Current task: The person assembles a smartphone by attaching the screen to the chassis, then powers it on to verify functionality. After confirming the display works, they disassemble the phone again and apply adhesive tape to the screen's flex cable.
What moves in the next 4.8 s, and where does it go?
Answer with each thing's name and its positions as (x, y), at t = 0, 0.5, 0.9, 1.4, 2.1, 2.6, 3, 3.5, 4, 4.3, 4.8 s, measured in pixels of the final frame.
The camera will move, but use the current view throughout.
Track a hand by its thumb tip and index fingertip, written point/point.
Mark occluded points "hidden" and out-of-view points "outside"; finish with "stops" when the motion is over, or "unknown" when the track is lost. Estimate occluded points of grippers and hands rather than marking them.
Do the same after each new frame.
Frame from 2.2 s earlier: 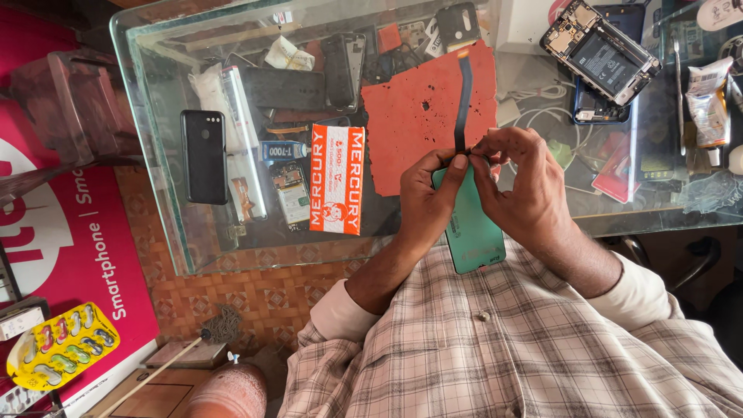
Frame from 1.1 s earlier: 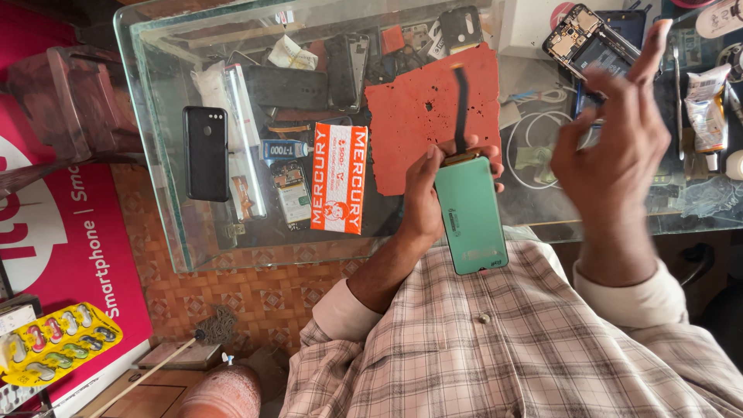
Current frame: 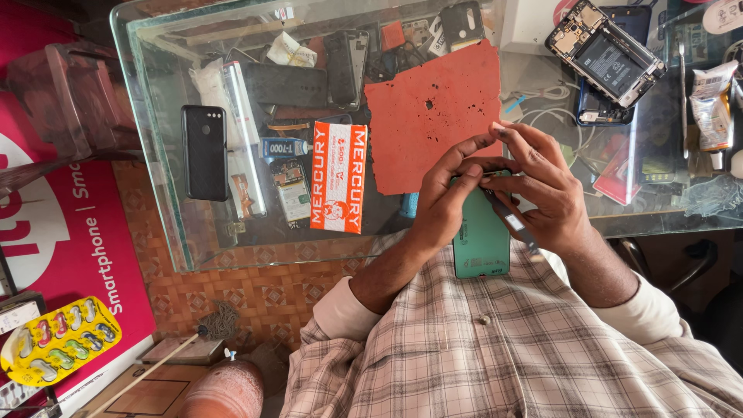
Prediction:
green-backed phone screen with flex cable: (481, 228) (481, 225) (482, 225) (486, 174) (470, 124) (457, 123) stops
roll of white tape: (737, 164) (737, 164) (737, 164) (737, 164) (737, 164) (730, 167) (738, 179) (701, 182) (569, 219) (564, 218) (550, 199)
left hand: (475, 166)/(492, 138) (479, 173)/(488, 148) (481, 178)/(479, 144) (427, 179)/(409, 141) (448, 159)/(426, 122) (434, 149)/(420, 118) (507, 184)/(501, 166) (599, 293)/(621, 284) (554, 223)/(570, 197) (539, 236)/(548, 201) (539, 231)/(530, 209)
right hand: (485, 190)/(486, 175) (517, 212)/(500, 197) (503, 188)/(516, 138) (528, 136)/(522, 139) (494, 148)/(508, 126) (722, 203)/(736, 187) (720, 204)/(727, 200) (687, 199)/(697, 177) (570, 224)/(550, 226) (573, 228)/(558, 224) (560, 207)/(562, 177)

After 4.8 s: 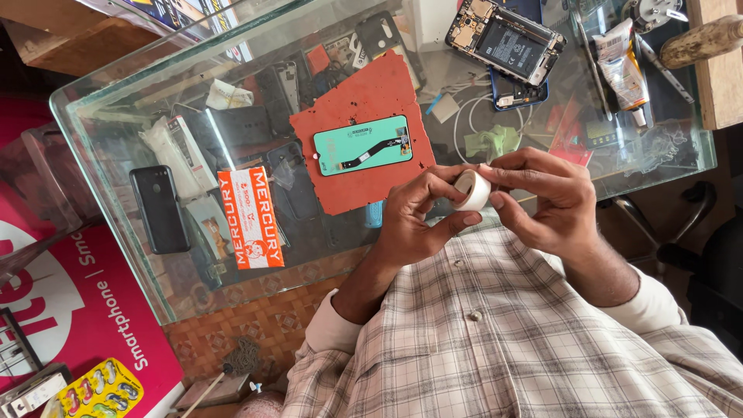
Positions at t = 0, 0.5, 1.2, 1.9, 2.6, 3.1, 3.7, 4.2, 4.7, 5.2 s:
roll of white tape: (470, 190) (478, 193) (477, 194) (473, 191) (498, 198) (484, 183) (502, 178) (508, 177) stops
left hand: (476, 221)/(464, 201) (486, 225)/(469, 202) (487, 227)/(469, 203) (483, 216)/(462, 167) (469, 227)/(471, 156) (485, 209)/(472, 184) (499, 195)/(507, 167) (501, 190)/(519, 167) (500, 191)/(521, 168) (498, 188)/(525, 162)
right hand: (490, 193)/(483, 164) (497, 200)/(492, 179) (500, 201)/(494, 172) (495, 200)/(504, 185) (520, 180)/(531, 177) (521, 180)/(513, 167) (549, 151)/(559, 159) (550, 152)/(564, 161) (562, 150)/(581, 148) (550, 181)/(552, 149)

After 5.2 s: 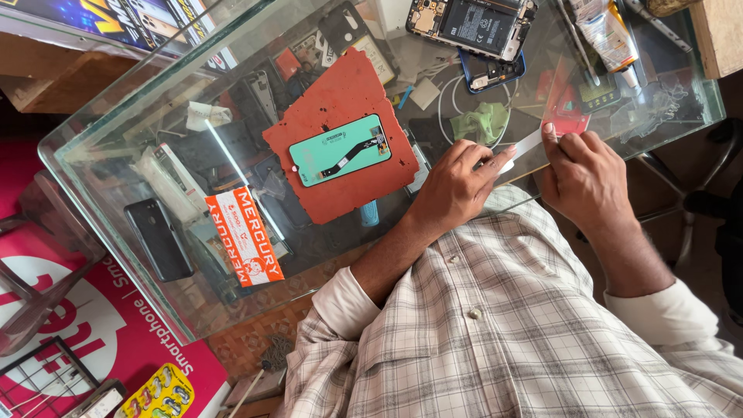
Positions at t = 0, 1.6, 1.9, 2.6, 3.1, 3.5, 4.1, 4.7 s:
small razor blade: hidden hidden hidden hidden (562, 176) (528, 152) (582, 95) (661, 11)
left hand: (492, 177)/(515, 147) (501, 182)/(511, 148) (500, 181)/(510, 148) (501, 181)/(510, 144) (502, 177)/(508, 144) (504, 176)/(511, 143) (503, 173)/(507, 139) (503, 166)/(495, 166)
right hand: (548, 160)/(544, 126) (675, 60)/(676, 45) (656, 6)/(649, 2) unknown

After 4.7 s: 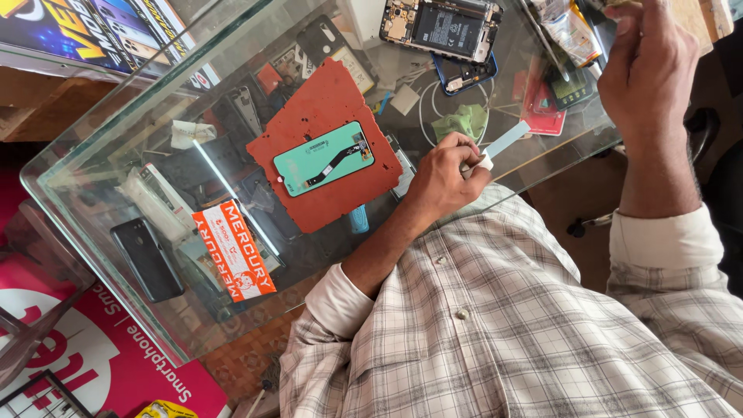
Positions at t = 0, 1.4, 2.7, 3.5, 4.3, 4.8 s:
green-backed phone screen with flex cable: (324, 159) (324, 159) (350, 150) (381, 209) (431, 248) (438, 252)
roll of white tape: (481, 165) (495, 158) (591, 103) stops
strip of white tape: (506, 139) hidden (532, 128) (522, 140) (471, 197) (460, 209)
left hand: (485, 166)/(478, 167) (474, 174)/(462, 138) (373, 169)/(351, 125) (381, 169)/(376, 143) (426, 177)/(460, 187) (454, 203)/(465, 195)
right hand: (637, 26)/(633, 6) (510, 157)/(513, 140) (551, 134)/(548, 126) (550, 146)/(550, 135) (473, 190)/(479, 187) (465, 188)/(463, 182)

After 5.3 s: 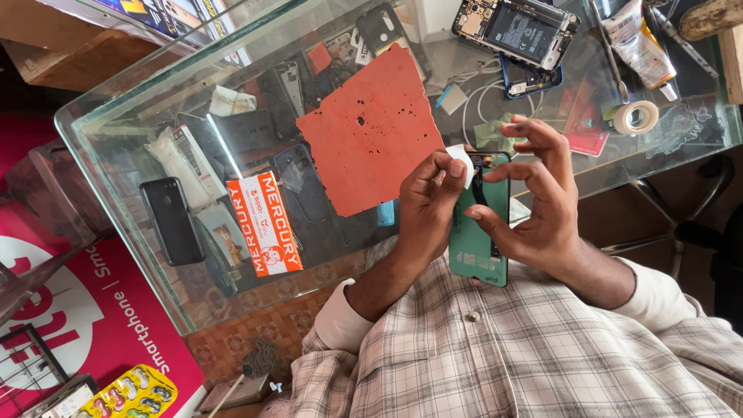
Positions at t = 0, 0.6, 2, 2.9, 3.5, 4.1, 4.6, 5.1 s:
green-backed phone screen with flex cable: (479, 221) (489, 225) (490, 235) stops
strip of white tape: (461, 163) (497, 179) (504, 170) (500, 170) (506, 172) (503, 175) stops
left hand: (458, 169)/(464, 178) (485, 198)/(483, 174) (483, 175)/(489, 164) (473, 175)/(490, 166) (480, 175)/(482, 170) (476, 180)/(480, 175) stops
right hand: (464, 211)/(493, 175) (511, 182)/(521, 179) (531, 178)/(512, 160) (523, 180)/(517, 170) (537, 176)/(521, 166) (532, 179)/(523, 175) (528, 181)/(521, 174) (525, 182)/(522, 178)

